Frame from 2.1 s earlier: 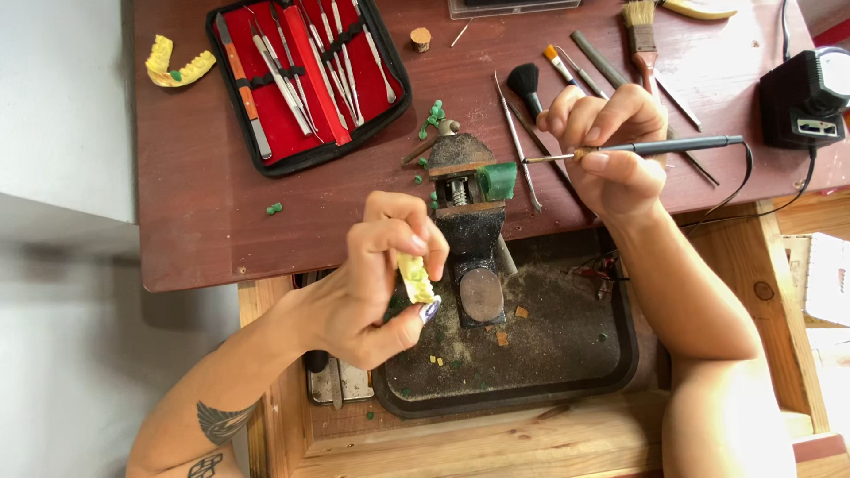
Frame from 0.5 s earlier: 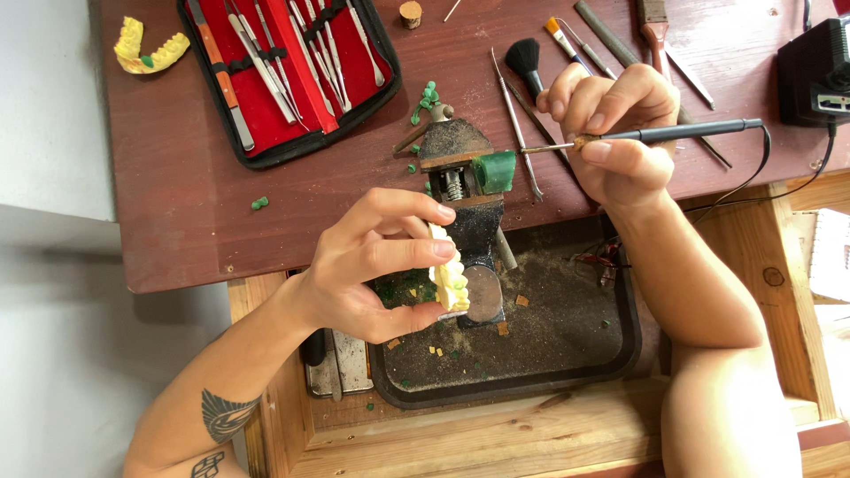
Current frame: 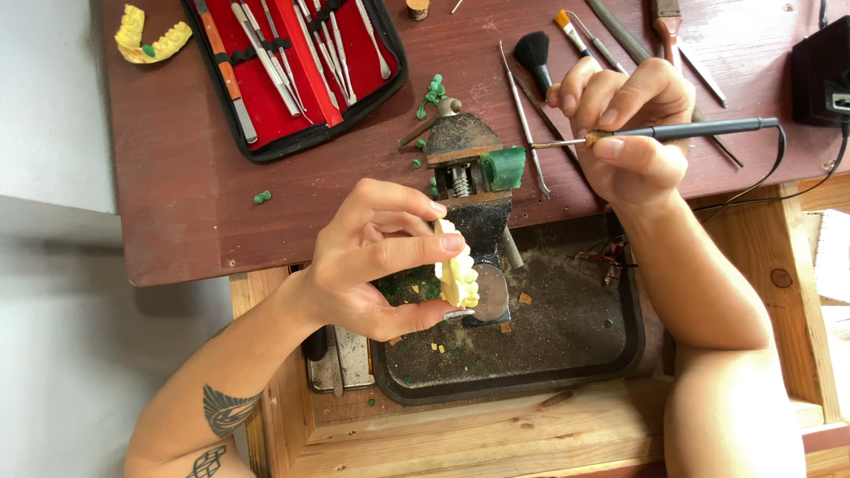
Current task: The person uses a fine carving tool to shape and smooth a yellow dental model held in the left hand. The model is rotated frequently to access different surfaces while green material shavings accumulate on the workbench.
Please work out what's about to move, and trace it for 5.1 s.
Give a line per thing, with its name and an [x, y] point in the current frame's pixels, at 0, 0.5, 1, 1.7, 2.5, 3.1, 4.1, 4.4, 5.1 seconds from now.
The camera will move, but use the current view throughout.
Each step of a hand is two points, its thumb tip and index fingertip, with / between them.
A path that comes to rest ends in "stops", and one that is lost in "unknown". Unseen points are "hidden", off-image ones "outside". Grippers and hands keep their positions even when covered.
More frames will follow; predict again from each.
corded wax carving pen: [653, 133] [654, 134] [663, 207] [617, 252] [652, 135] stops
right hand: [601, 152]/[617, 125] [604, 153]/[616, 127] [610, 230]/[629, 201] [563, 273]/[574, 250] [615, 148]/[622, 124] [603, 153]/[613, 128] stops

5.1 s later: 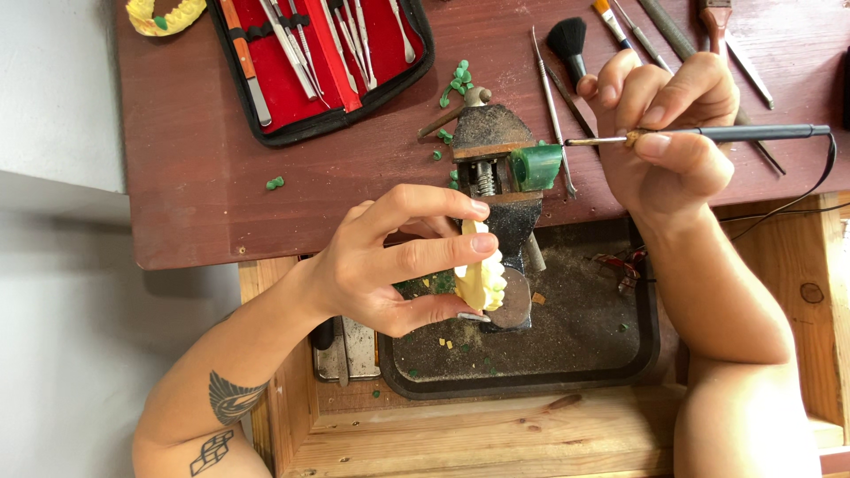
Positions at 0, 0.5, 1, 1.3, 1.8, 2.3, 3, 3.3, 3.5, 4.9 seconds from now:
corded wax carving pen: [700, 134] [701, 134] [675, 253] [666, 263] [658, 267] [657, 267] [661, 264] [662, 258] [658, 259] [695, 134]
left hand: [471, 307]/[486, 247] [467, 306]/[483, 242] [468, 295]/[479, 241] [469, 297]/[481, 240] [467, 299]/[482, 242] [469, 299]/[481, 242] [472, 298]/[481, 243] [470, 298]/[479, 239] [468, 298]/[480, 239] [464, 288]/[472, 232]
right hand: [644, 148]/[662, 123] [644, 148]/[663, 124] [608, 274]/[630, 250] [600, 283]/[613, 258] [591, 286]/[607, 263] [591, 288]/[608, 265] [596, 286]/[610, 262] [601, 279]/[616, 255] [596, 280]/[609, 256] [653, 147]/[661, 124]

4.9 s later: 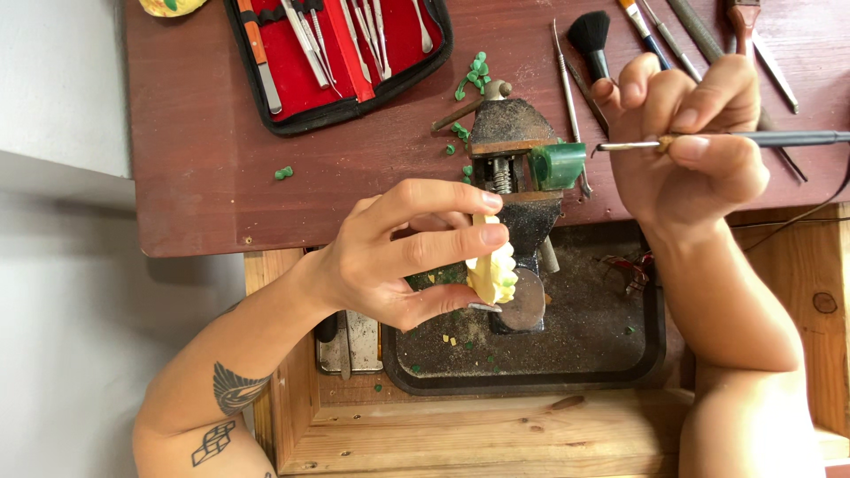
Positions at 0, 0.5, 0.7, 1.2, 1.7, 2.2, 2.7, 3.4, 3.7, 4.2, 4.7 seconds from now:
corded wax carving pen: [728, 139] [719, 137] [719, 137] [718, 137] [719, 138] [720, 136] [721, 137] [721, 136] [729, 135] [695, 257] [685, 266]
right hand: [682, 151]/[692, 127] [674, 151]/[687, 126] [676, 150]/[685, 125] [675, 152]/[687, 126] [672, 153]/[688, 128] [672, 153]/[688, 127] [677, 152]/[690, 126] [675, 150]/[688, 126] [681, 147]/[694, 121] [628, 278]/[647, 255] [616, 285]/[635, 262]

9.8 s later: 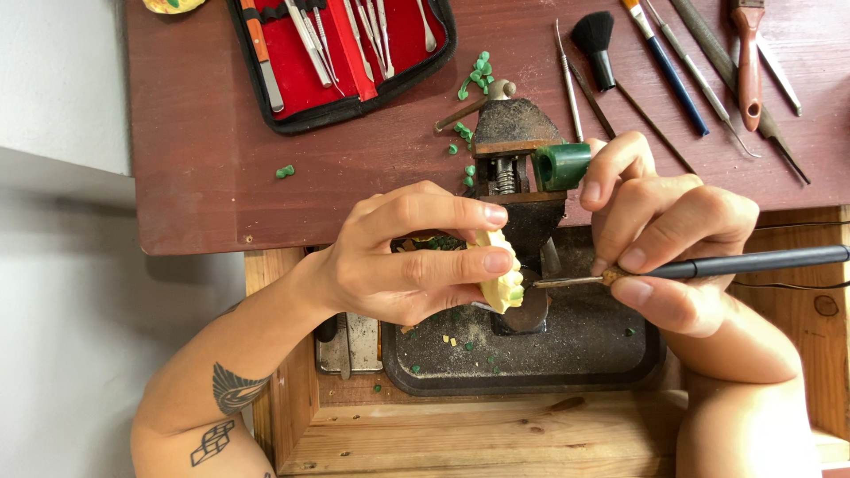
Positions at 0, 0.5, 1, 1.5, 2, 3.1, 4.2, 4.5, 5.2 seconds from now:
right hand: [623, 283]/[643, 264] [626, 286]/[644, 266] [620, 301]/[640, 277] [622, 297]/[642, 273] [623, 291]/[645, 268] [620, 289]/[635, 269] [623, 288]/[639, 268] stops

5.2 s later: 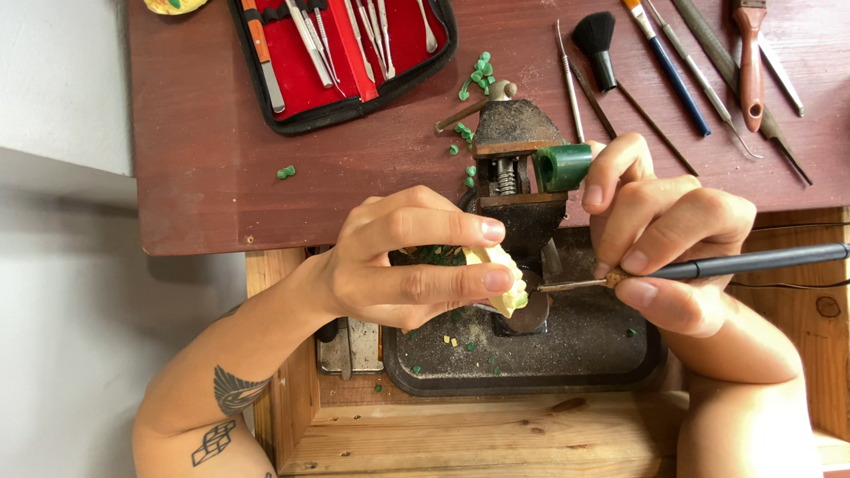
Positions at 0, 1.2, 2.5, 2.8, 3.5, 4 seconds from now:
yellow dental model: [501, 270] [454, 241] [456, 250] [456, 255] [468, 261] [476, 257]
corded wax carving pen: [697, 268] [738, 144] stops
left hand: [500, 281]/[501, 276] [442, 295]/[450, 206] [420, 318]/[486, 204] [422, 323]/[487, 211] [431, 314]/[491, 223] [435, 311]/[490, 222]
right hand: [628, 287]/[643, 267] [692, 161]/[711, 127] [680, 156]/[696, 128] [680, 158]/[697, 127] [680, 156]/[696, 128] [679, 151]/[695, 126]

